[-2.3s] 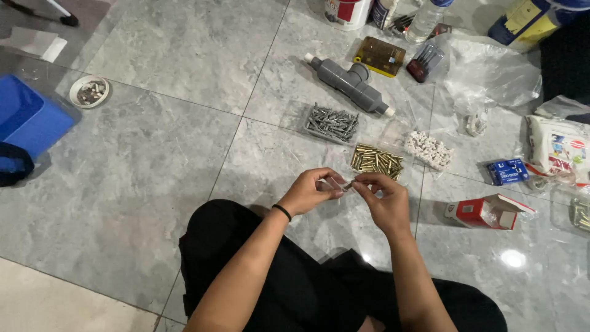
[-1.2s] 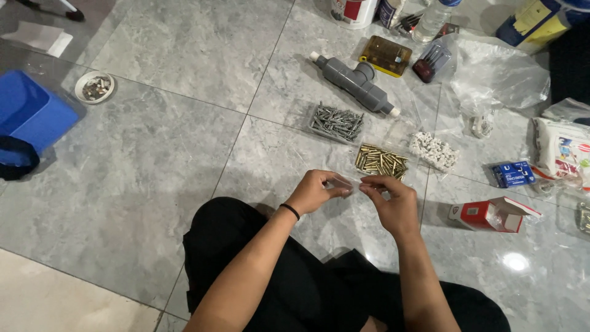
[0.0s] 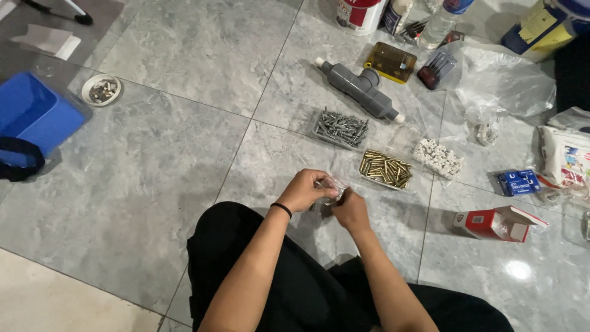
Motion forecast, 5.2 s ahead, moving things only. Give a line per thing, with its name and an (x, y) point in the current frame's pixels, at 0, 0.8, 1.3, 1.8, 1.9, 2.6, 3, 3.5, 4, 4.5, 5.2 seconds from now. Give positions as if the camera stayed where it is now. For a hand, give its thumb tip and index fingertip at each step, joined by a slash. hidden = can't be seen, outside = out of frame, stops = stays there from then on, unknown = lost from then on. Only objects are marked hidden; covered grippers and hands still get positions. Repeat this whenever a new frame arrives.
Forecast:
small clear zip bag: (332, 189) (336, 189) (338, 188) (340, 193) (339, 192) (333, 180) (326, 177) (332, 183) (336, 188) (336, 188) (342, 189)
brass screw: hidden hidden hidden hidden hidden hidden hidden hidden (363, 175) (345, 179) hidden
left hand: (338, 196)/(335, 188) (346, 198)/(346, 190) (347, 197)/(346, 189) (350, 194)/(349, 190) (348, 189)/(347, 188) (342, 182)/(340, 177) (333, 177)/(334, 173) (337, 182)/(339, 177) (345, 192)/(346, 186) (346, 196)/(346, 189) (348, 185)/(353, 186)
right hand: (336, 207)/(341, 201) (358, 182)/(362, 173) (356, 184)/(360, 178) (351, 186)/(352, 183) (352, 190)/(353, 187) (360, 174)/(360, 170) (313, 207)/(319, 204) (348, 192)/(349, 192) (366, 171)/(371, 169) (348, 181)/(350, 174) (351, 183)/(352, 182)

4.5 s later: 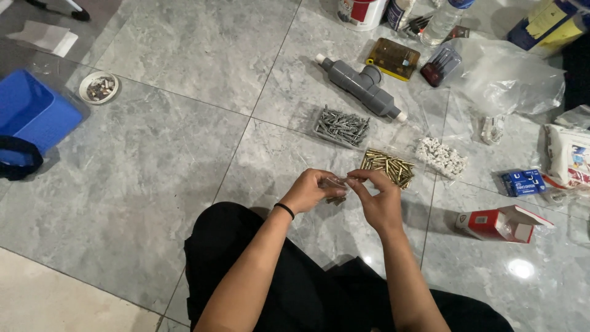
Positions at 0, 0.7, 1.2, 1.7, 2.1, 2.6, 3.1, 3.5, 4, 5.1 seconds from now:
small clear zip bag: (336, 189) (342, 189) (344, 189) (344, 187) (342, 183) (338, 183) (317, 174) (325, 185) (334, 197) (337, 201)
left hand: (346, 197)/(346, 190) (348, 186)/(353, 187) (350, 204)/(347, 192) (347, 201)/(345, 188) (350, 197)/(351, 186) (352, 195)/(350, 182) (328, 174)/(330, 169) (336, 186)/(334, 179) (346, 193)/(347, 187) (349, 197)/(353, 198)
right hand: (348, 181)/(350, 175) (351, 183)/(352, 183) (356, 179)/(359, 175) (357, 179)/(355, 175) (350, 186)/(356, 165) (348, 192)/(351, 171) (314, 208)/(309, 199) (331, 210)/(327, 200) (366, 172)/(372, 162) (348, 194)/(349, 191)

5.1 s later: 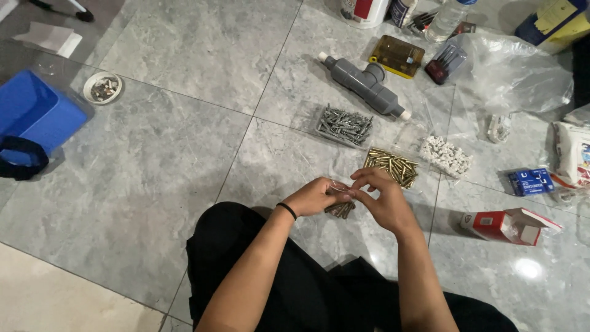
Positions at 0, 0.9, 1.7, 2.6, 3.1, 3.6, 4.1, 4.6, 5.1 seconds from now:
small clear zip bag: (339, 200) (316, 166) (338, 196) (340, 192) (349, 192) (367, 219) (366, 212) stops
left hand: (352, 196)/(355, 197) (325, 164)/(328, 157) (348, 193)/(347, 193) (349, 185)/(354, 186) (360, 205)/(358, 186) (369, 247)/(370, 201) (372, 228)/(369, 202) (372, 222)/(371, 205) (364, 217)/(361, 206)
right hand: (351, 193)/(352, 190) (319, 208)/(310, 196) (362, 174)/(364, 161) (350, 192)/(348, 172) (355, 195)/(365, 168) (370, 231)/(376, 219) (366, 226)/(375, 219) (369, 219)/(373, 218) (356, 226)/(370, 208)

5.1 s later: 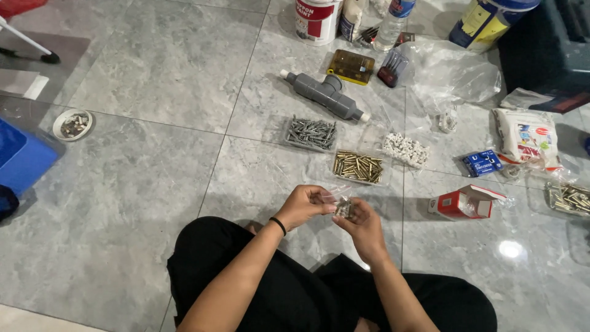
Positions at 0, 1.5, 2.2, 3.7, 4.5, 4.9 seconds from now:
small clear zip bag: (338, 203) (333, 202) (331, 202) (340, 209) (336, 214) (339, 215)
right hand: (330, 219)/(342, 201) (339, 215)/(345, 197) (339, 215)/(343, 198) (355, 204)/(350, 203) (345, 208)/(342, 210) (353, 205)/(349, 207)

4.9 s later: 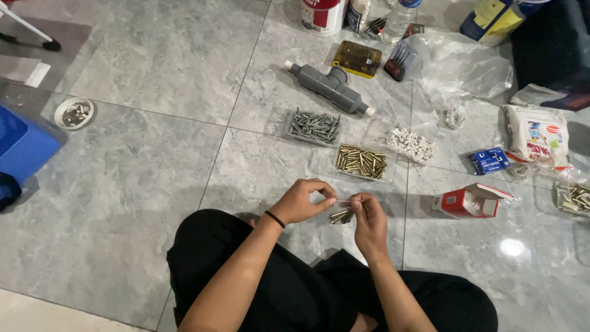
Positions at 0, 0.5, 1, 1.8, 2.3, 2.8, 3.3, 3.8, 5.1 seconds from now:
small clear zip bag: (341, 211) (341, 206) (339, 211) (343, 204) (344, 198) (342, 199) (340, 194) (341, 200) (347, 203)
left hand: (335, 201)/(334, 199) (333, 196)/(331, 197) (336, 202)/(336, 202) (342, 219)/(338, 208) (340, 211)/(341, 197) (340, 217)/(335, 207) (339, 214)/(330, 207) (342, 211)/(336, 212) (335, 207)/(338, 202)
right hand: (356, 201)/(352, 202) (353, 199)/(352, 197) (348, 204)/(346, 205) (358, 200)/(361, 195) (345, 207)/(355, 195) (340, 212)/(353, 192) (340, 210)/(352, 189) (335, 214)/(347, 197) (346, 213)/(356, 195)

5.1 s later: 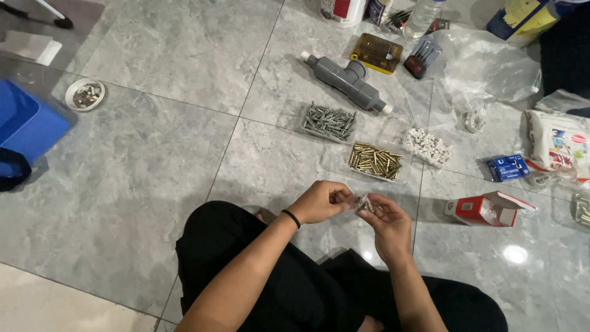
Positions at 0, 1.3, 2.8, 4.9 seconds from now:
small clear zip bag: (361, 203) (353, 207) (293, 169) hidden
left hand: (349, 207)/(352, 202) (353, 203)/(356, 205) (294, 161)/(294, 158) (304, 162)/(309, 158)
right hand: (359, 214)/(371, 196) (358, 206)/(356, 199) (373, 196)/(368, 191) unknown

